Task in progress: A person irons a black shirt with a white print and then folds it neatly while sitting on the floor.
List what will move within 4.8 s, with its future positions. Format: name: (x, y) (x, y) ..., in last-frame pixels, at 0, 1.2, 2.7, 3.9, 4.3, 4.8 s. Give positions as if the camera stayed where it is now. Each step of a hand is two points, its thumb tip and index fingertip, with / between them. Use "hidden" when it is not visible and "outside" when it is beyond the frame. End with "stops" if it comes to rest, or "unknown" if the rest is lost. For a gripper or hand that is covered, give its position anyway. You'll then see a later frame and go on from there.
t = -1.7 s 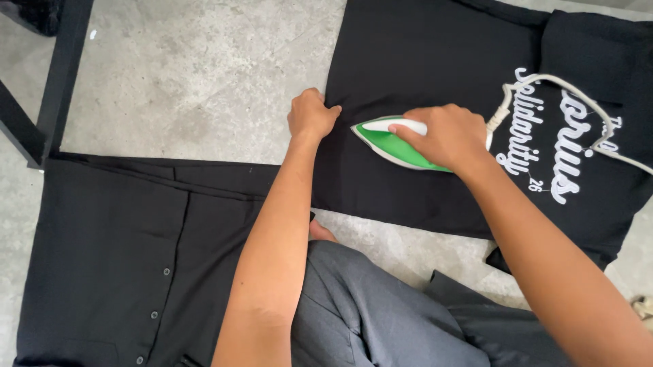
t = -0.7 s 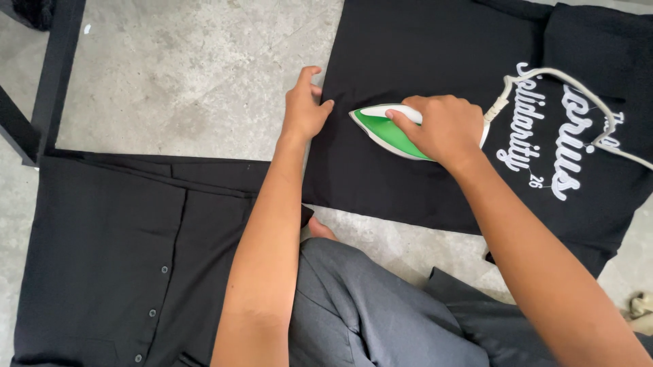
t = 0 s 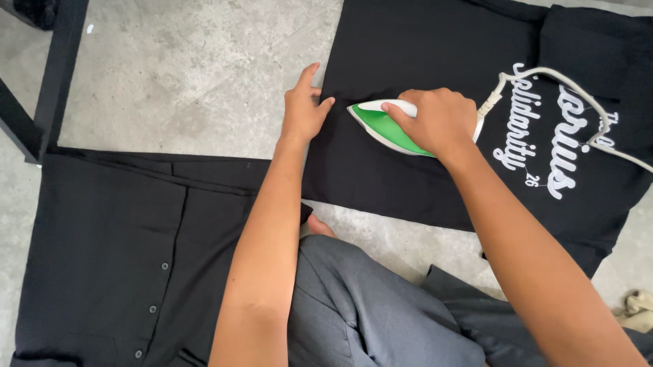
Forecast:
green and white iron: (414, 127) (440, 163) (445, 141) (416, 147) (387, 148) (375, 155)
left hand: (327, 104)/(318, 65) (322, 115)/(317, 80) (317, 109)/(308, 81) (310, 117)/(318, 84) (309, 110)/(315, 83) (306, 108)/(315, 85)
right hand: (389, 107)/(407, 105) (415, 160)/(424, 154) (418, 130)/(427, 129) (387, 130)/(400, 129) (358, 129)/(375, 129) (341, 150)/(358, 138)

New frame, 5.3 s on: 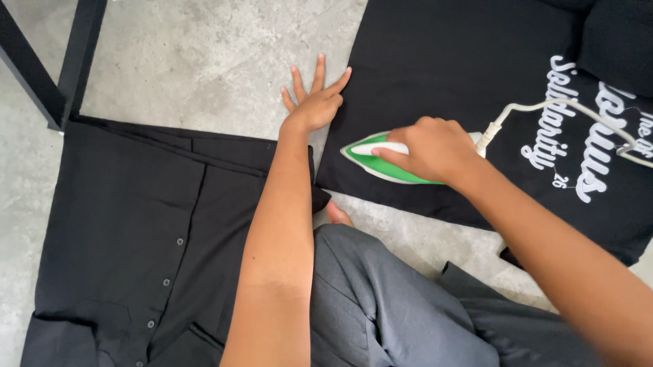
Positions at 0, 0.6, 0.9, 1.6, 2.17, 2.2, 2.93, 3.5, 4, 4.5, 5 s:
green and white iron: (413, 157) (438, 159) (423, 172) (402, 166) (520, 183) (519, 185) (504, 189) (488, 188) (445, 198) (556, 194) (539, 183)
left hand: (333, 100)/(346, 72) (332, 99)/(346, 72) (334, 100)/(348, 72) (334, 99)/(346, 72) (342, 102)/(350, 71) (345, 102)/(350, 71) (340, 104)/(346, 70) (341, 107)/(346, 71) (342, 105)/(348, 69) (334, 104)/(341, 67) (323, 160)/(329, 86)
right hand: (380, 151)/(394, 147) (405, 152)/(416, 143) (389, 167)/(406, 160) (368, 158)/(384, 152) (494, 179)/(505, 174) (498, 180)/(508, 176) (475, 188)/(487, 180) (459, 190)/(466, 186) (411, 202)/(421, 198) (529, 186)/(533, 183) (503, 176)/(509, 170)

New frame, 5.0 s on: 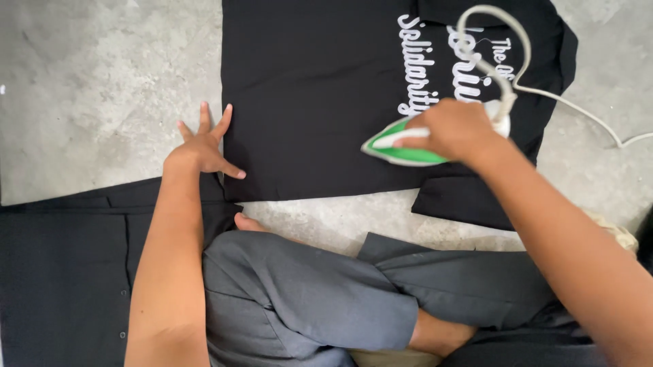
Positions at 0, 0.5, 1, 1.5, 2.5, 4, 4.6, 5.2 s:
green and white iron: (436, 138) (464, 137) (479, 138) (514, 138) (496, 129) (473, 112) (537, 130) (542, 136)
left hand: (244, 180)/(228, 111) (241, 183)/(226, 114) (389, 241)/(377, 226) (464, 233)/(477, 212) (455, 227)/(472, 215) (463, 224)/(477, 211) (484, 217)/(482, 221) (481, 222)/(482, 227)
right hand: (401, 142)/(409, 134) (425, 142)/(436, 131) (440, 151)/(445, 140) (476, 150)/(476, 142) (468, 111)/(471, 107) (438, 112)/(441, 104) (503, 123)/(509, 115) (506, 143)/(507, 134)

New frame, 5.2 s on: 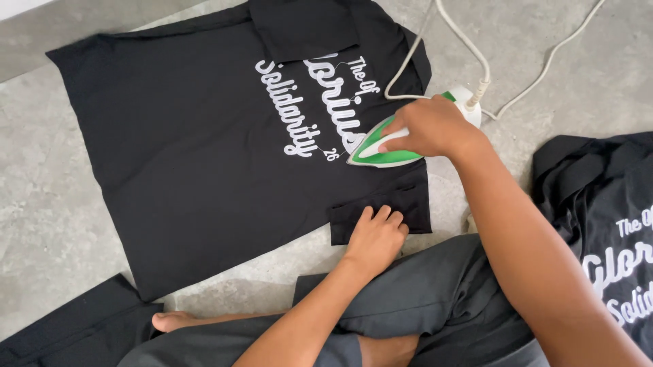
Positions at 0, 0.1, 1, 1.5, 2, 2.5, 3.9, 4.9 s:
green and white iron: (416, 134) (418, 127) (403, 119) (402, 118) (398, 114) (371, 150) (372, 154) (390, 148)
right hand: (388, 149)/(389, 139) (383, 130)/(389, 123) (371, 110)/(375, 106) (367, 113)/(374, 105) (368, 106)/(373, 100) (341, 159)/(345, 150) (344, 185)/(349, 176) (365, 173)/(368, 164)

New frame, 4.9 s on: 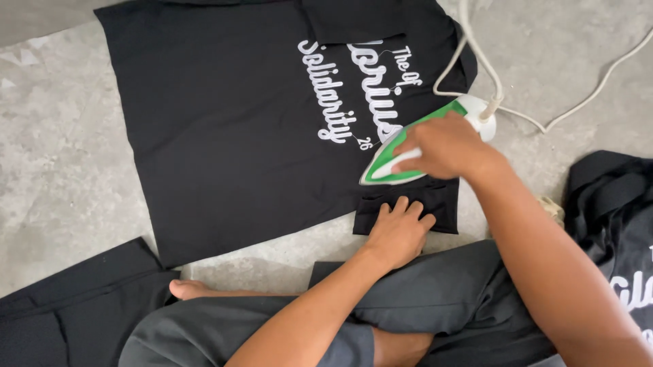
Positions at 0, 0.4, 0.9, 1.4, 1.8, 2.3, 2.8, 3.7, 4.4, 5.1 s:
green and white iron: (428, 144) (424, 142) (413, 136) (410, 139) (411, 139) (419, 134) (421, 120) (410, 126) (392, 140) (390, 132)
left hand: (424, 226)/(428, 221) (421, 226)/(426, 221) (422, 229)/(427, 221) (421, 230)/(427, 222) (425, 234)/(425, 222) (410, 215)/(406, 175) (416, 216)/(414, 187) (414, 243)/(421, 218) (405, 236)/(423, 220) (405, 235)/(422, 218)
right hand: (400, 168)/(402, 159) (393, 165)/(396, 157) (379, 138)/(386, 136) (374, 130)/(380, 125) (379, 140)/(384, 132) (387, 124)/(388, 118) (393, 99)/(402, 92) (374, 123)/(381, 117) (355, 162)/(358, 152) (354, 160)/(361, 149)

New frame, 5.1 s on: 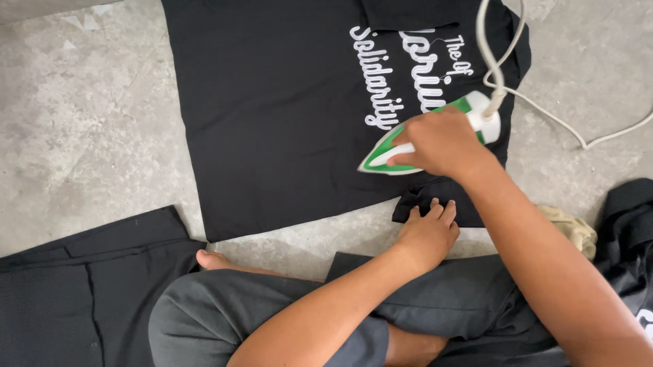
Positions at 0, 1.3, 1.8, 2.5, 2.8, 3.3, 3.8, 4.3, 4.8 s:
green and white iron: (430, 137) (596, 77) (595, 78) outside outside (650, 88) stops
left hand: (432, 240)/(451, 225) (587, 175)/(558, 134) (594, 180)/(561, 137) (577, 155)/(577, 118) (567, 155)/(566, 140) (384, 187)/(375, 175) (315, 217)/(306, 201) (316, 212)/(304, 201) (307, 220)/(295, 202)
right hand: (393, 160)/(400, 151) outside/(647, 78) outside/(644, 78) outside outside (502, 189)/(502, 181) (469, 185)/(485, 175) (479, 137)/(488, 129) (484, 155)/(494, 148)

